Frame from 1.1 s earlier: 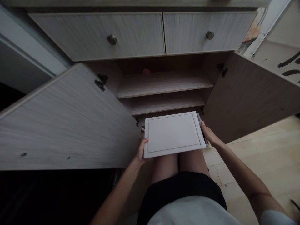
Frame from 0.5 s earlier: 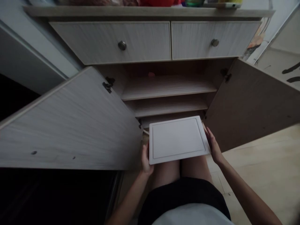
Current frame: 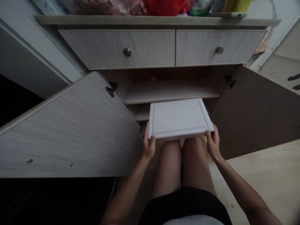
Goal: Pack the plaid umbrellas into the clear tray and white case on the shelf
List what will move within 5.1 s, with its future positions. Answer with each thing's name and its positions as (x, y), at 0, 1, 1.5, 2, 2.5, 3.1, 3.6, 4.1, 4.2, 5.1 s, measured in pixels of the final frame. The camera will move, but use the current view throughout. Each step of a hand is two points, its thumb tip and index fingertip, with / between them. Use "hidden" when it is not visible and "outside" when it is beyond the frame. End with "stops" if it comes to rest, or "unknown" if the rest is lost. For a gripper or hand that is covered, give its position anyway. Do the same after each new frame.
white plastic case: (180, 119) (173, 89) (173, 86) (172, 83) stops
left wooden cabinet door: (82, 133) (82, 133) (82, 133) (82, 133) (82, 133) (82, 133) (82, 133) (98, 129) (116, 125) (143, 99)
right wooden cabinet door: (251, 112) (251, 112) (251, 112) (251, 112) (251, 112) (251, 112) (251, 112) (242, 113) (230, 109) (205, 97)
left hand: (153, 134)/(149, 123) (164, 96)/(156, 86) (170, 94)/(166, 85) (170, 87)/(166, 79) (169, 87)/(165, 78) (159, 103)/(160, 102) unknown
right hand: (207, 130)/(207, 121) (186, 96)/(190, 86) (178, 93)/(179, 84) (178, 88)/(178, 79) (177, 87)/(177, 79) (190, 102)/(190, 103) unknown

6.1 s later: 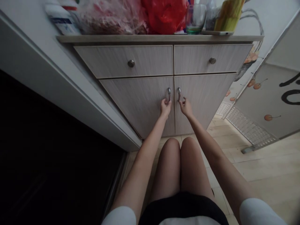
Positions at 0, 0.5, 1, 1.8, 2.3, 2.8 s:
left wooden cabinet door: (144, 105) (144, 105) (144, 105) (144, 106) (140, 115) (108, 135)
right wooden cabinet door: (201, 103) (201, 103) (201, 103) (201, 103) (208, 110) (239, 123)
left hand: (170, 103)/(169, 100) (155, 125)/(155, 114) (162, 125)/(162, 118) (173, 99)/(170, 95) (155, 119)/(156, 125) (77, 159)/(86, 157)
right hand: (180, 102)/(181, 99) (188, 124)/(188, 111) (186, 122)/(187, 111) (175, 94)/(177, 92) (201, 114)/(198, 119) (274, 129)/(258, 131)

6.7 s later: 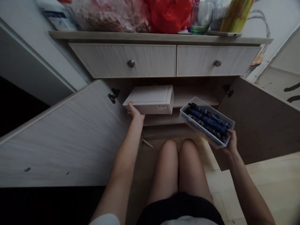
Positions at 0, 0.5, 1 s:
clear plastic tray: (207, 123) (205, 125) (204, 131)
dark plaid umbrella: (206, 128) (203, 128) (201, 134)
blue plaid umbrella: (208, 120) (206, 123) (205, 128)
navy plaid umbrella: (215, 117) (213, 120) (211, 124)
left hand: (130, 101)/(132, 103) (131, 93)/(131, 97) unknown
right hand: (226, 129)/(220, 124) (224, 133)/(218, 128) (223, 138)/(218, 133)

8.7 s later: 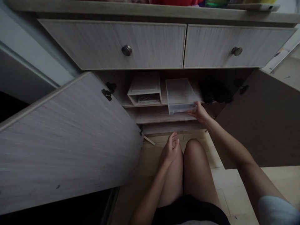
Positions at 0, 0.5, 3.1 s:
clear plastic tray: (181, 96) hidden (172, 88)
left hand: (178, 139)/(175, 133) (151, 112)/(140, 107) unknown

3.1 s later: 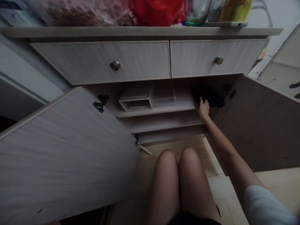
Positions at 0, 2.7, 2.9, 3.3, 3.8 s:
left wooden cabinet door: (73, 159) (128, 129) (134, 124) (138, 115) (138, 113)
right wooden cabinet door: (258, 125) (226, 119) (213, 114) (205, 108) (204, 106)
right hand: (197, 104)/(201, 97) (222, 135)/(216, 130) (199, 123)/(195, 122) (178, 102)/(178, 102) (177, 99)/(177, 98)

